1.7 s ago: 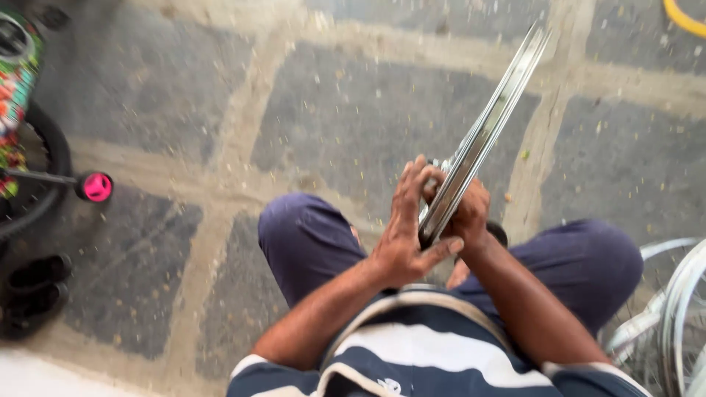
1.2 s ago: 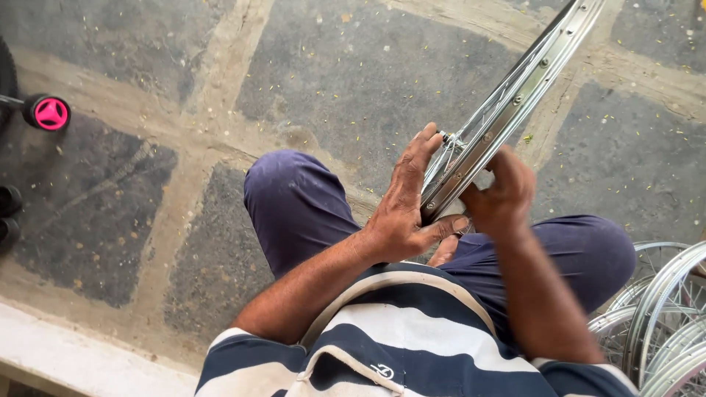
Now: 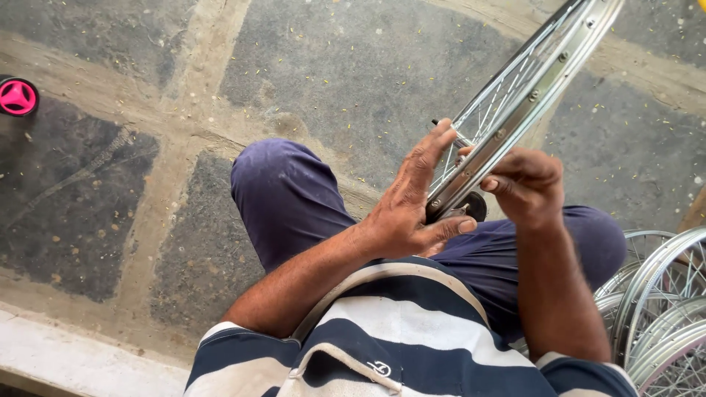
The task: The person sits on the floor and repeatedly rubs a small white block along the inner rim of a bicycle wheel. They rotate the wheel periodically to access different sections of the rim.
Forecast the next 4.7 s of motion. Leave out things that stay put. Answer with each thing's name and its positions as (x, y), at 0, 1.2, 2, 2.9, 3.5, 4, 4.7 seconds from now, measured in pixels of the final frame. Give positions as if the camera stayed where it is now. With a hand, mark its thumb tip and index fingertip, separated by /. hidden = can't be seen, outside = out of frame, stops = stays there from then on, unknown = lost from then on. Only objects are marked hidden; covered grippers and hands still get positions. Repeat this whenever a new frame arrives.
silver spoked bicycle wheel: (516, 108) (525, 114) (475, 115) (472, 123) (494, 99) (509, 91) (510, 99)
small silvery-white block tool: hidden (461, 171) (468, 149) (469, 156) (481, 153) (479, 168) (483, 168)
left hand: (468, 231)/(447, 136) (467, 233)/(440, 137) (451, 208)/(435, 105) (463, 205)/(428, 111) (468, 208)/(432, 109) (467, 211)/(436, 115) (469, 208)/(439, 113)
right hand: (491, 186)/(488, 170) (489, 196)/(457, 176) (447, 151)/(454, 137) (464, 168)/(452, 124) (469, 149)/(465, 134) (444, 142)/(483, 155) (441, 145)/(489, 150)

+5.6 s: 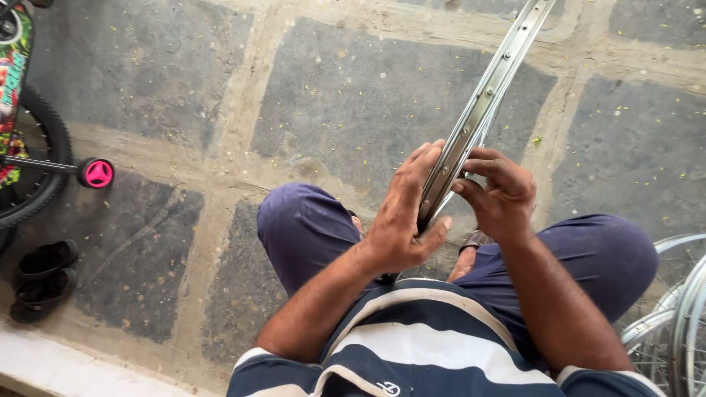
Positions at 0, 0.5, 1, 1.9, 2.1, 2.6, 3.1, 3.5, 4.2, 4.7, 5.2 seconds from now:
silver spoked bicycle wheel: (474, 124) (461, 126) (470, 118) (462, 138) (461, 138) (467, 132) (466, 134) (469, 143) (483, 136) (477, 133) (487, 139)
left hand: (444, 219)/(431, 148) (444, 230)/(409, 164) (444, 214)/(429, 169) (437, 222)/(411, 171) (442, 226)/(408, 168) (443, 226)/(402, 159) (449, 231)/(407, 159) (450, 239)/(411, 166) (458, 242)/(415, 168) (456, 240)/(413, 167) (458, 247)/(422, 170)
right hand: (460, 184)/(467, 167) (422, 186)/(435, 154) (458, 171)/(455, 163) (460, 180)/(450, 175) (427, 183)/(428, 162) (440, 195)/(446, 163) (442, 202)/(424, 173) (457, 206)/(450, 188) (441, 211)/(452, 174) (458, 209)/(440, 185) (474, 208)/(467, 186)

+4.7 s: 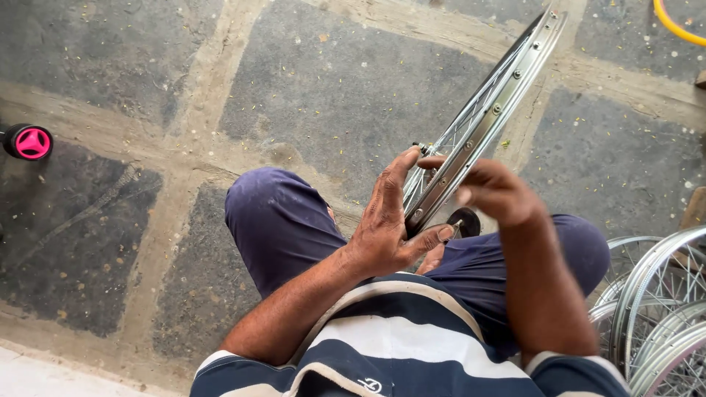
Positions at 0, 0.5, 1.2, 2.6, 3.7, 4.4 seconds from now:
silver spoked bicycle wheel: (480, 124) (489, 131) (496, 122) (497, 127) stops
small silvery-white block tool: hidden hidden (452, 169) hidden hidden (482, 192)
left hand: (448, 234)/(410, 154) (450, 241)/(418, 159) (456, 237)/(421, 156) (457, 236)/(422, 159) (462, 238)/(429, 158) (458, 235)/(426, 155)
right hand: (451, 202)/(432, 175) (468, 202)/(460, 179) (437, 170)/(468, 183) (462, 204)/(452, 178) (438, 203)/(429, 175) (437, 174)/(475, 172)

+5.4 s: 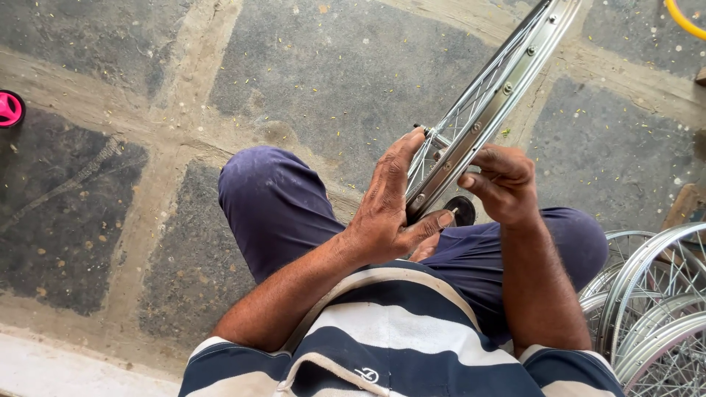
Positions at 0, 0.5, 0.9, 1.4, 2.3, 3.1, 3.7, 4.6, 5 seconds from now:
silver spoked bicycle wheel: (485, 110) (491, 109) (494, 112) (485, 108) (496, 113) (489, 110) (464, 119) (471, 127) (478, 122)
small silvery-white block tool: hidden hidden (472, 182) hidden hidden (470, 174) (466, 149) (440, 187) (445, 187)
left hand: (447, 221)/(415, 139) (448, 220)/(417, 138) (450, 223)/(421, 139) (454, 223)/(424, 140) (456, 223)/(428, 142) (448, 219)/(416, 138) (437, 187)/(438, 100) (436, 234)/(412, 152) (438, 234)/(403, 148)
right hand: (465, 181)/(460, 163) (460, 169)/(439, 146) (438, 168)/(461, 168) (478, 168)/(444, 145) (435, 146)/(448, 128) (421, 163)/(467, 159) (478, 165)/(478, 150) (446, 197)/(441, 180) (436, 174)/(455, 158)

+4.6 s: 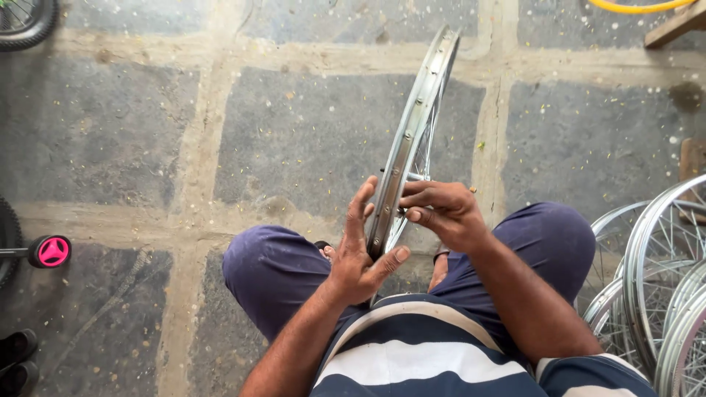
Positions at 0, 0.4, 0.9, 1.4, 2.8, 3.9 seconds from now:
silver spoked bicycle wheel: (411, 154) (413, 150) (420, 142) (409, 141) (400, 151) (420, 139)
small silvery-white block tool: (404, 211) (407, 210) (411, 208) (416, 206) (405, 188) hidden
left hand: (405, 253)/(366, 187) (409, 252)/(358, 185) (413, 248)/(363, 183) (407, 248)/(360, 178) (397, 244)/(368, 180) (414, 249)/(390, 184)
right hand: (411, 218)/(403, 205) (394, 201)/(401, 184) (389, 211)/(378, 190) (391, 214)/(400, 185) (382, 199)/(388, 179) (395, 221)/(380, 195)

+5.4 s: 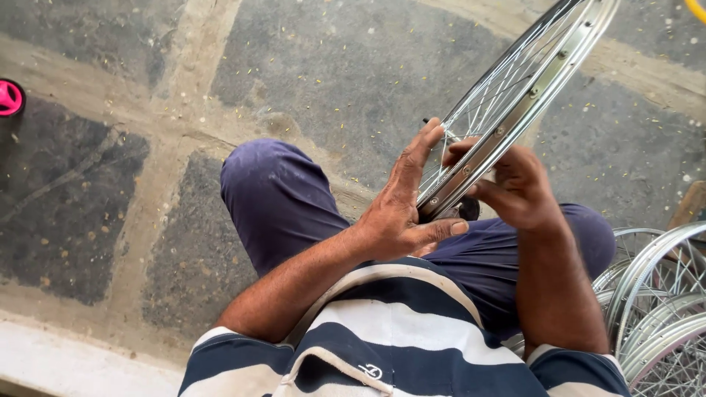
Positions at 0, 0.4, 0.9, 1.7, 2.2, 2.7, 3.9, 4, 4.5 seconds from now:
silver spoked bicycle wheel: (513, 108) (508, 106) (515, 104) (518, 102) (518, 104) (517, 105) (484, 123) (470, 135) (498, 113)
small silvery-white block tool: hidden (484, 175) (488, 180) (489, 180) (489, 181) (486, 181) hidden hidden (476, 148)
left hand: (460, 231)/(431, 133) (461, 229)/(430, 131) (459, 231)/(431, 133) (463, 233)/(438, 134) (465, 232)/(440, 137) (460, 232)/(437, 138) (479, 213)/(455, 104) (494, 180)/(481, 82) (452, 194)/(472, 143)
right hand: (471, 190)/(464, 149) (455, 162)/(464, 153) (451, 180)/(458, 152) (480, 182)/(462, 142) (462, 167)/(470, 153) (454, 195)/(459, 155) (444, 186)/(446, 160) (449, 179)/(435, 162) (463, 151)/(473, 132)

